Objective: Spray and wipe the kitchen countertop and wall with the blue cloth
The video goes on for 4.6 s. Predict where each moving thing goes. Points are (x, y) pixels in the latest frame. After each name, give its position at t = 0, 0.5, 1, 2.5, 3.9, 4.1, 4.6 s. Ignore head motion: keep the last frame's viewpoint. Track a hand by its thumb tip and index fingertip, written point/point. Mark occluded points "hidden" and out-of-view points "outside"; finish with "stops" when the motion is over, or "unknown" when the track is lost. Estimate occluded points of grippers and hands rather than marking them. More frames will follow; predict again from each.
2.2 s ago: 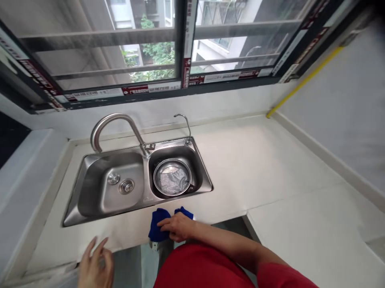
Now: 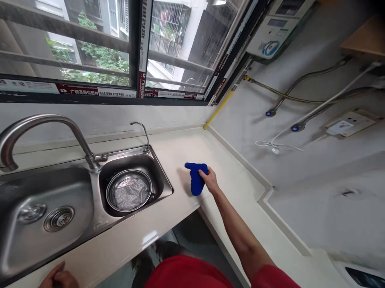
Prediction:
blue cleaning cloth: (197, 176) (187, 174) (191, 177) (240, 187) (258, 211) stops
right hand: (199, 170)/(201, 171) (194, 165)/(194, 168) (192, 171)/(198, 171) (233, 200)/(237, 188) outside outside outside

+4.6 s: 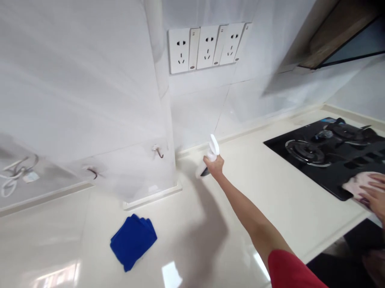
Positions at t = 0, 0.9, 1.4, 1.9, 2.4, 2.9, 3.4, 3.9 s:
white spray bottle: (208, 160) outside outside outside outside outside outside outside
right hand: (205, 156)/(209, 155) outside unknown

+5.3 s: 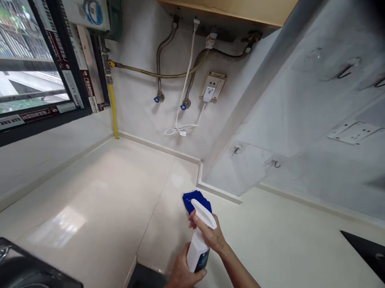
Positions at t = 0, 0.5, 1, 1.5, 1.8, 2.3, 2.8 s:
white spray bottle: (200, 240) (214, 248) (189, 274) hidden hidden hidden hidden
left hand: (203, 271)/(196, 246) (212, 277)/(205, 252) outside/(181, 271) unknown
right hand: (194, 215)/(191, 218) (217, 231)/(208, 223) outside/(179, 267) unknown

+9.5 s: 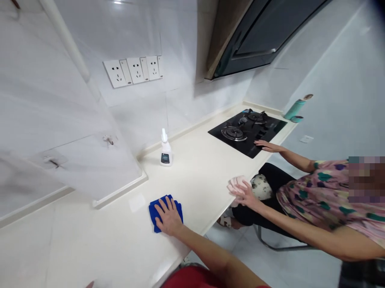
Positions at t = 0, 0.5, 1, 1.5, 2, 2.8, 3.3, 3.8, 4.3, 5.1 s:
blue cleaning cloth: (165, 213) (166, 214) (151, 227) (135, 243) (91, 256) (73, 213) (76, 197) (78, 214) (79, 234) (83, 197)
right hand: (155, 220)/(155, 206) (156, 221)/(155, 207) (140, 233)/(142, 216) (171, 247)/(163, 243) (169, 255)/(162, 249) (167, 252)/(163, 249) stops

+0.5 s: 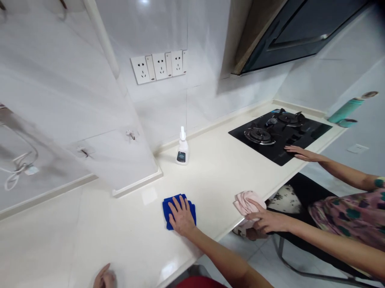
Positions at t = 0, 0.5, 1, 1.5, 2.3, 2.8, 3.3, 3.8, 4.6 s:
blue cleaning cloth: (179, 211) (164, 222) (148, 234) (109, 238) (96, 197) (99, 184) (100, 199) (100, 216) (104, 185)
right hand: (169, 216)/(169, 203) (153, 225)/(156, 210) (183, 245)/(174, 239) (180, 252)/(173, 245) (177, 249)/(174, 245) stops

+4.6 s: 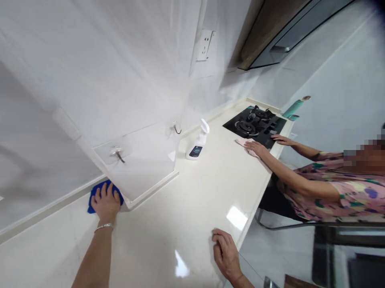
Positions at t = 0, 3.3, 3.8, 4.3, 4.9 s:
blue cleaning cloth: (105, 196) outside outside outside (116, 223)
left hand: (115, 191)/(111, 184) outside outside (2, 272)/outside (128, 225)/(124, 210)

